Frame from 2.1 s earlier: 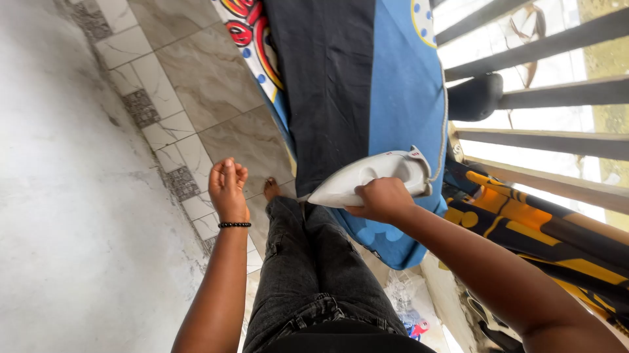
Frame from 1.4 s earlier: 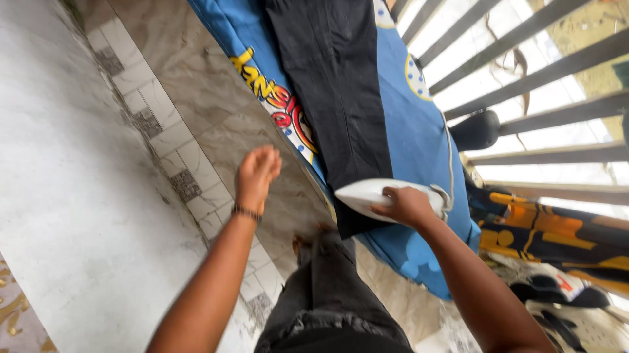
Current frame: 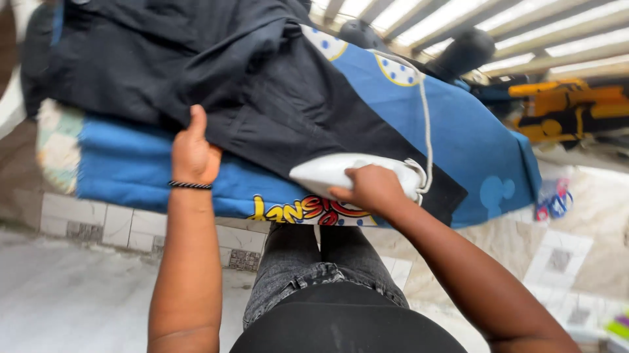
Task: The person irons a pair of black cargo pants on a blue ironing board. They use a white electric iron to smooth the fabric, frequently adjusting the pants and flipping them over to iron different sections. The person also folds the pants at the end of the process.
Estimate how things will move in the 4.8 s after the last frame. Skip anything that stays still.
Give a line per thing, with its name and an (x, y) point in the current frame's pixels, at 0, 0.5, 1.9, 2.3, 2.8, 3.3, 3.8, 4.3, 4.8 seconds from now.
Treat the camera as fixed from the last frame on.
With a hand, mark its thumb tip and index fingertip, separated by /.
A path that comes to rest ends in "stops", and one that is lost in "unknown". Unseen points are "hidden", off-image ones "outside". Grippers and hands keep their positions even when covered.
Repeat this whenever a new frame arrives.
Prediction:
white electric iron: (358, 176) (412, 177) (295, 90) (301, 89) (360, 142) (382, 176) (485, 136) (466, 97) (386, 138)
black cargo pants: (236, 83) (258, 71) (209, 50) (211, 48) (237, 53) (208, 82) (255, 107) (292, 109) (260, 90)
left hand: (194, 105)/(211, 99) (211, 104)/(223, 94) (150, 72)/(181, 62) (154, 71)/(189, 61) (178, 83)/(195, 68) (263, 160)/(263, 161) (386, 208)/(389, 210) (471, 291)/(455, 278) (103, 76)/(84, 73)
right hand: (332, 190)/(349, 174) (392, 184)/(407, 174) (280, 66)/(284, 47) (288, 66)/(294, 50) (339, 131)/(344, 114) (365, 188)/(365, 167) (495, 137)/(498, 126) (476, 89)/(488, 81) (358, 122)/(377, 113)

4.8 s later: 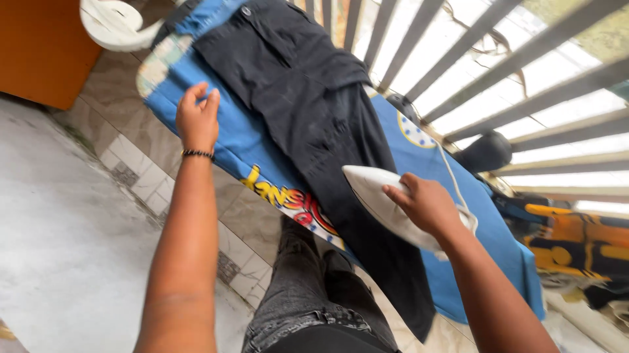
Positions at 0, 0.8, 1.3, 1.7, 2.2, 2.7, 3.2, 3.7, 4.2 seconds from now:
white electric iron: (403, 208) (374, 187) (376, 190) (356, 155) (322, 125) (299, 105) (309, 129) (342, 186) (371, 152)
black cargo pants: (319, 137) (306, 99) (301, 91) (293, 84) (303, 67) (312, 72) (307, 86) (311, 108) (322, 114)
left hand: (218, 91)/(206, 84) (219, 47)/(212, 36) (198, 26)/(193, 28) (197, 36)/(192, 42) (213, 30)/(200, 35) outside/(197, 6) (214, 46)/(211, 47) (206, 40)/(201, 39) (263, 6)/outside
right hand: (385, 187)/(402, 187) (366, 160)/(384, 177) (373, 160)/(389, 174) (344, 129)/(363, 141) (292, 104)/(315, 110) (287, 99)/(286, 68) (295, 137)/(286, 111) (332, 205)/(323, 176) (369, 139)/(382, 122)

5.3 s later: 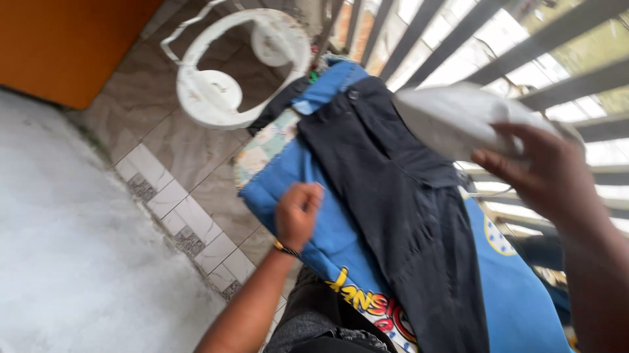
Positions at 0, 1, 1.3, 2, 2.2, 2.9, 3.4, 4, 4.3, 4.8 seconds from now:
white electric iron: (477, 123) (241, 59) (266, 63) stops
black cargo pants: (408, 211) (408, 211) (408, 211) (377, 207) (379, 213) (493, 277) (364, 254) (393, 260) (382, 249) (410, 235)
left hand: (318, 190)/(317, 192) (331, 228)/(330, 225) (340, 230)/(340, 221) (329, 172)/(333, 169) (350, 185)/(369, 171) (567, 292)/(569, 227) (278, 275)/(269, 287) (371, 157)/(353, 129) (371, 147)/(354, 151) (338, 142)/(342, 149)
right hand: (478, 161)/(492, 127) (227, 54)/(230, 27) (432, 187)/(439, 174) outside outside outside outside (496, 246)/(497, 241) (474, 190)/(475, 175) outside/(626, 254)

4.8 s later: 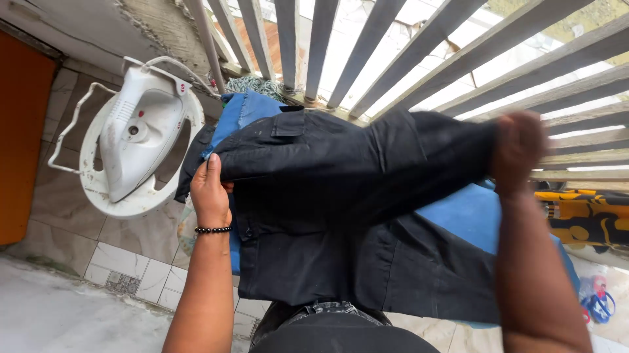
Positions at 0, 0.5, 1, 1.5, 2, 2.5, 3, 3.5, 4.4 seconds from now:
black cargo pants: (344, 201) (345, 223) (358, 226) (343, 209) (333, 198) (354, 223) (358, 216) (356, 202) (360, 220)
left hand: (215, 156)/(227, 159) (224, 179)/(207, 174) (375, 238)/(365, 200) (283, 191)/(270, 170) (204, 175)/(197, 175) (224, 209)/(210, 197) (231, 151)/(220, 145) (231, 145)/(228, 146) (190, 221)/(192, 209)
right hand: (499, 126)/(500, 128) (499, 224)/(494, 226) (520, 213)/(521, 207) (496, 268)/(494, 260) (489, 215)/(485, 216) (463, 281)/(462, 276) (465, 240)/(480, 228) (477, 217)/(473, 214) (512, 277)/(519, 280)

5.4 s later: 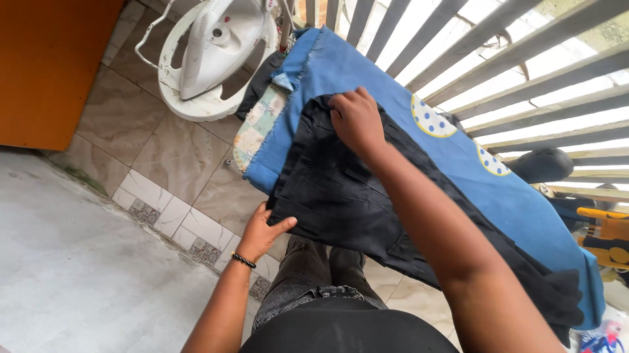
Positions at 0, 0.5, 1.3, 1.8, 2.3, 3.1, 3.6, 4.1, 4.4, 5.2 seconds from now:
black cargo pants: (393, 216) (400, 218) (399, 218) (400, 206) (377, 179) (386, 177) (376, 166) (388, 169) stops
left hand: (294, 219)/(290, 210) (292, 239)/(284, 232) (270, 228)/(264, 227) (285, 214)/(275, 195) (255, 156)/(242, 143) (254, 151)/(246, 140) (246, 148)/(238, 137) (278, 133)/(272, 114) (347, 162)/(341, 125) (433, 248)/(447, 222)
right hand: (336, 118)/(336, 109) (350, 82)/(348, 79) (336, 89)/(332, 89) (353, 75)/(362, 66) (302, 81)/(309, 39) (313, 76)/(316, 54) (311, 21)/(316, 23) (340, 52)/(353, 32) (459, 175)/(472, 163) (541, 289)/(545, 287)

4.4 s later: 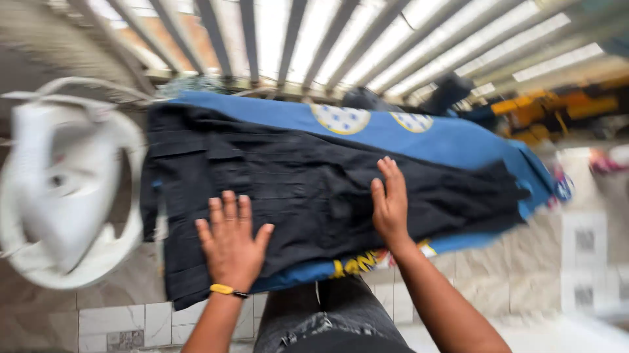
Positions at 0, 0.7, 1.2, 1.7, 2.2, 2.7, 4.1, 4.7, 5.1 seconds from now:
black cargo pants: (319, 201) (319, 201) (376, 176) (415, 169) (453, 165) (453, 165) (448, 184) (445, 189) (445, 189)
left hand: (269, 226)/(242, 196) (397, 243)/(396, 213) (393, 228)/(388, 200) (498, 160)/(481, 163) (478, 193)/(475, 175) (478, 190)/(477, 183) (494, 168)/(491, 173) (488, 178)/(486, 180) (489, 180)/(489, 183)
right hand: (375, 179)/(379, 161) (510, 202)/(513, 198) (523, 185)/(523, 182) (532, 184)/(526, 181) (511, 168)/(499, 168) (544, 176)/(549, 171) (509, 202)/(506, 202) (514, 203)/(509, 203) (515, 201)/(509, 201)

